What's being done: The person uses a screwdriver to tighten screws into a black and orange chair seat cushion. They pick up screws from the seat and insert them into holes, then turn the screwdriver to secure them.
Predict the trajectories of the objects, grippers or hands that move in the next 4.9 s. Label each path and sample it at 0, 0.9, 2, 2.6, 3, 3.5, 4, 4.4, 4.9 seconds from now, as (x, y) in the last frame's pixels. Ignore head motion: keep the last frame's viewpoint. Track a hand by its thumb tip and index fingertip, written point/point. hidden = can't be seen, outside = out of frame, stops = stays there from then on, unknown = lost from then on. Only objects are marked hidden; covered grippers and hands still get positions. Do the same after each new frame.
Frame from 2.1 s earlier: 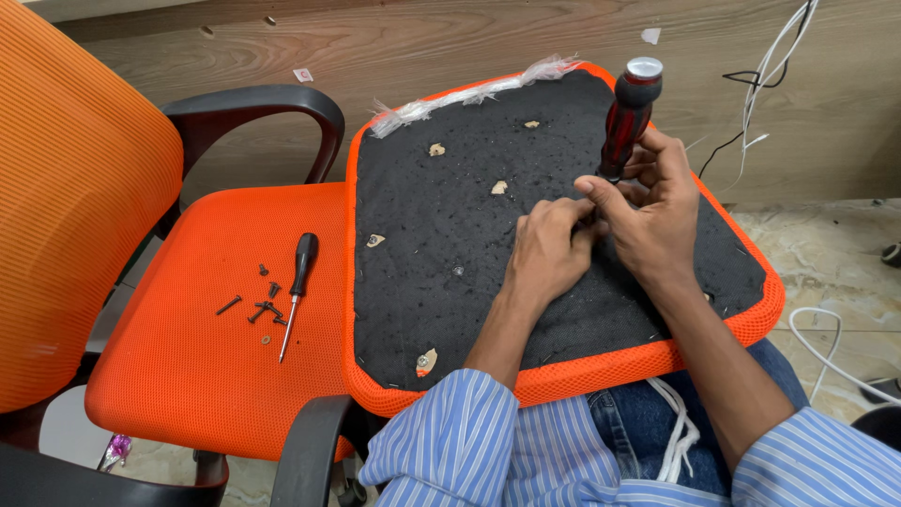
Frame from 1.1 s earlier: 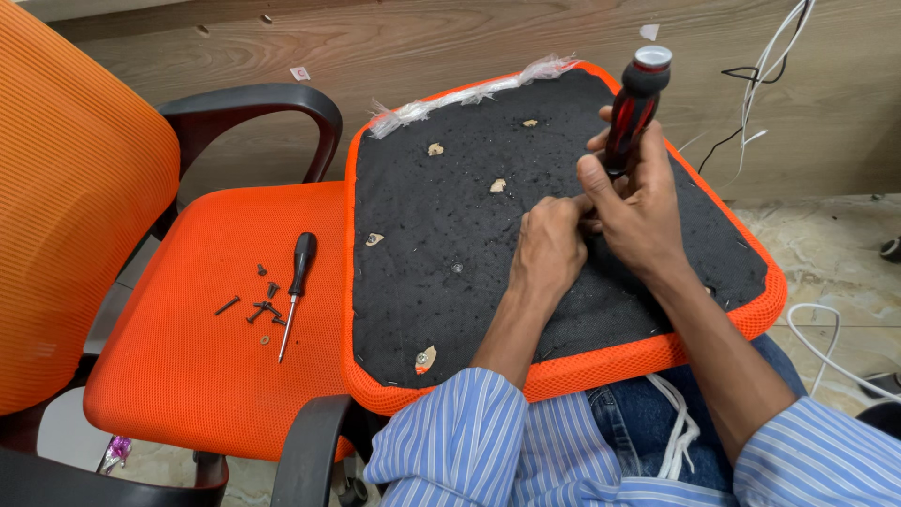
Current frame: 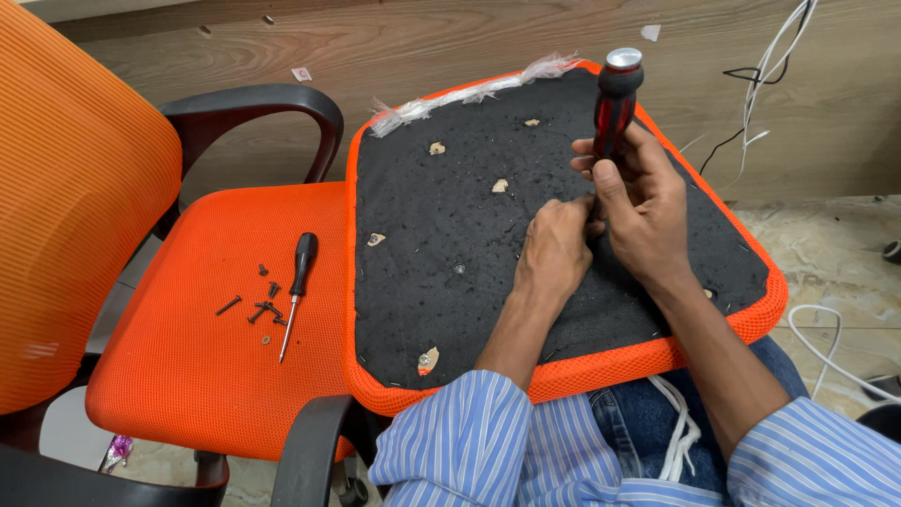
red and black screwdriver: (608, 137) (610, 133) (609, 144) (625, 143) (624, 134) (631, 140) (607, 137) (603, 136) (611, 141)
left hand: (588, 228)/(595, 215) (596, 227)/(594, 203) (587, 222)/(587, 214) (604, 233)/(606, 207) (589, 227)/(602, 185) (582, 222)/(599, 209) (589, 229)/(593, 206) (584, 229)/(590, 207) (584, 225)/(584, 222)
right hand: (594, 165)/(602, 123) (595, 165)/(622, 128) (572, 182)/(604, 150) (587, 171)/(622, 130) (622, 157)/(626, 110) (584, 175)/(614, 126) (587, 168)/(618, 124) (595, 170)/(606, 124) (568, 183)/(607, 140)

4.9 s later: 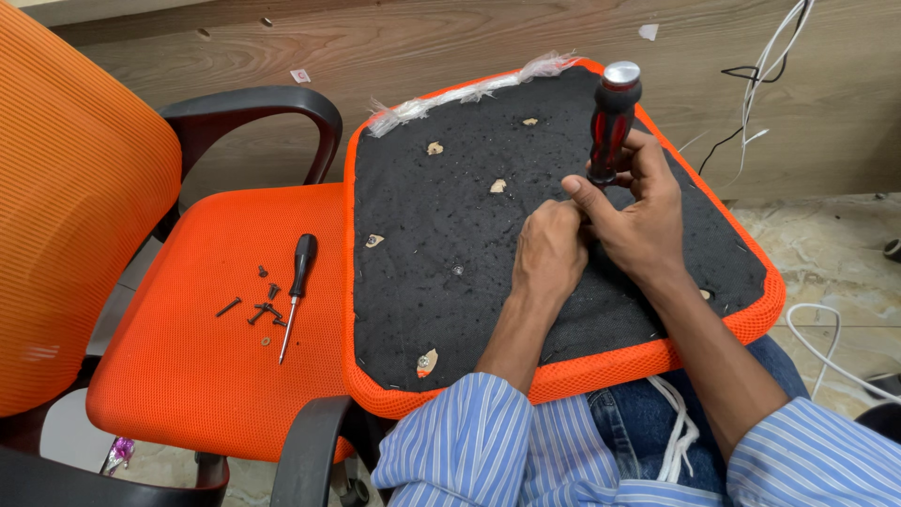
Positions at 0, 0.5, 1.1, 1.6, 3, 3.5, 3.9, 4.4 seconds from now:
red and black screwdriver: (607, 141) (601, 141) (604, 142) (588, 144) (589, 140) (631, 144) (614, 137) (628, 137)
left hand: (580, 225)/(580, 222) (588, 228)/(592, 193) (577, 228)/(579, 220) (590, 233)/(580, 227) (587, 237)/(587, 213) (588, 232)/(600, 201) (591, 238)/(590, 207) (581, 239)/(600, 177)
right hand: (564, 183)/(603, 140) (597, 173)/(599, 133) (572, 182)/(590, 140) (570, 180)/(599, 141) (584, 179)/(600, 141) (604, 179)/(611, 128) (588, 173)/(626, 123) (609, 174)/(625, 120)

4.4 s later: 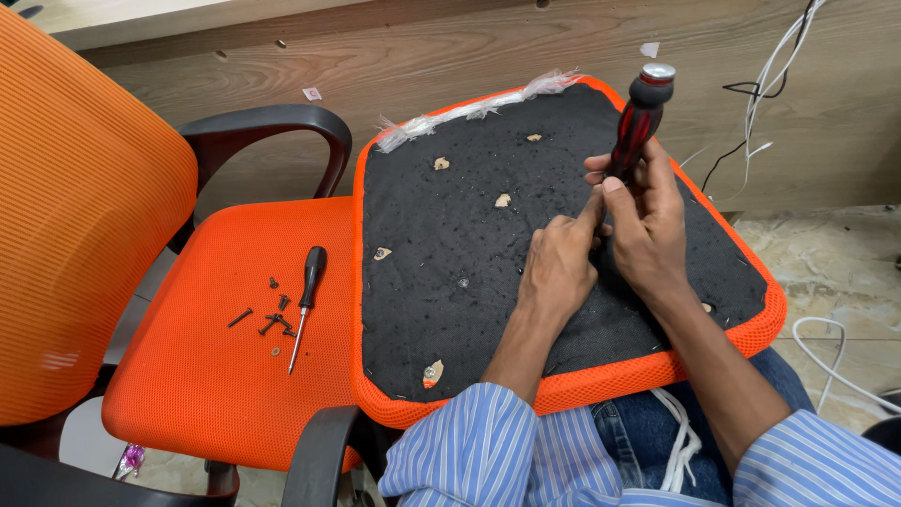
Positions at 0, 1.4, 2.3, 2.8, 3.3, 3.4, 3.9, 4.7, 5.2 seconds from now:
red and black screwdriver: (628, 148) (619, 151) (603, 145) (625, 148) (619, 150) stops
left hand: (583, 248)/(602, 187) (583, 249)/(601, 189) (589, 244)/(590, 190) (593, 236)/(598, 192) (586, 229)/(594, 218) (590, 235)/(601, 204) (601, 238)/(592, 217) (591, 232)/(594, 215) (600, 241)/(593, 225)
right hand: (610, 184)/(625, 132) (613, 185)/(618, 134) (594, 182)/(611, 139) (613, 180)/(609, 129) (580, 186)/(609, 157) (595, 177)/(605, 139) (584, 182)/(610, 149) (588, 180)/(609, 147) (586, 182)/(619, 148)

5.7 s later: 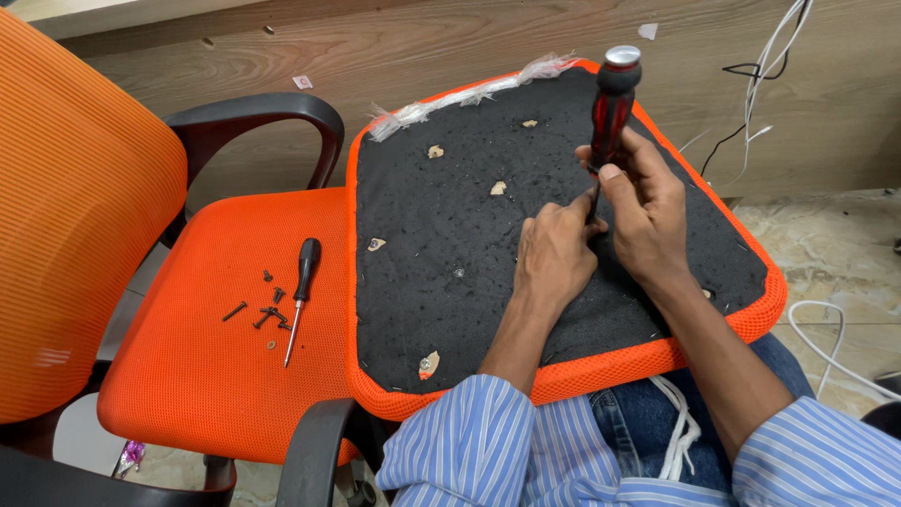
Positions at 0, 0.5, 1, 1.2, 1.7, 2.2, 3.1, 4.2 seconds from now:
red and black screwdriver: (605, 137) (636, 145) (611, 138) (614, 139) (602, 139) (609, 132) (625, 138) (620, 134)
right hand: (606, 172)/(603, 128) (602, 174)/(611, 124) (574, 175)/(617, 137) (585, 173)/(614, 131) (579, 175)/(617, 137) (602, 166)/(620, 120) (585, 171)/(613, 131) (609, 168)/(623, 112)

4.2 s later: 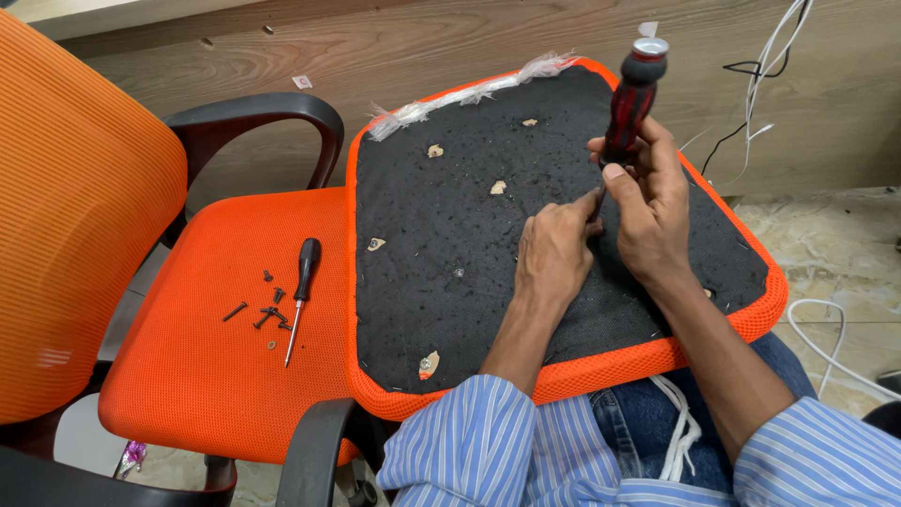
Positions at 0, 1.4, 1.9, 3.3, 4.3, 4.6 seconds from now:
left hand: (592, 225)/(600, 189) (584, 223)/(592, 212) (593, 226)/(597, 180) (594, 230)/(593, 194) (593, 226)/(595, 208) (589, 230)/(593, 210)
right hand: (610, 168)/(624, 112) (579, 174)/(621, 121) (610, 167)/(617, 113) (600, 166)/(619, 115) (601, 169)/(617, 119) (593, 167)/(616, 122)

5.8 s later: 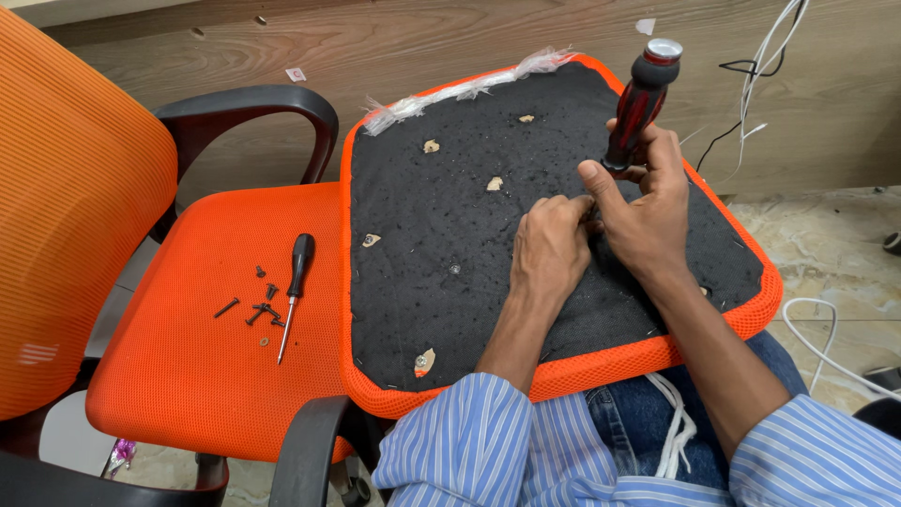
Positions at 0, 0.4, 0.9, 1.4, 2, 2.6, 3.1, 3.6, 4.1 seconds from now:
red and black screwdriver: (628, 132) (608, 125) (626, 128) (611, 132) (612, 128) (634, 141) (616, 138) (612, 133) (635, 130)
right hand: (582, 166)/(613, 126) (596, 159)/(616, 113) (615, 149)/(625, 114) (581, 172)/(625, 125) (598, 161)/(619, 120) (611, 177)/(607, 124) (572, 176)/(615, 146) (594, 169)/(615, 128) (601, 160)/(623, 127)

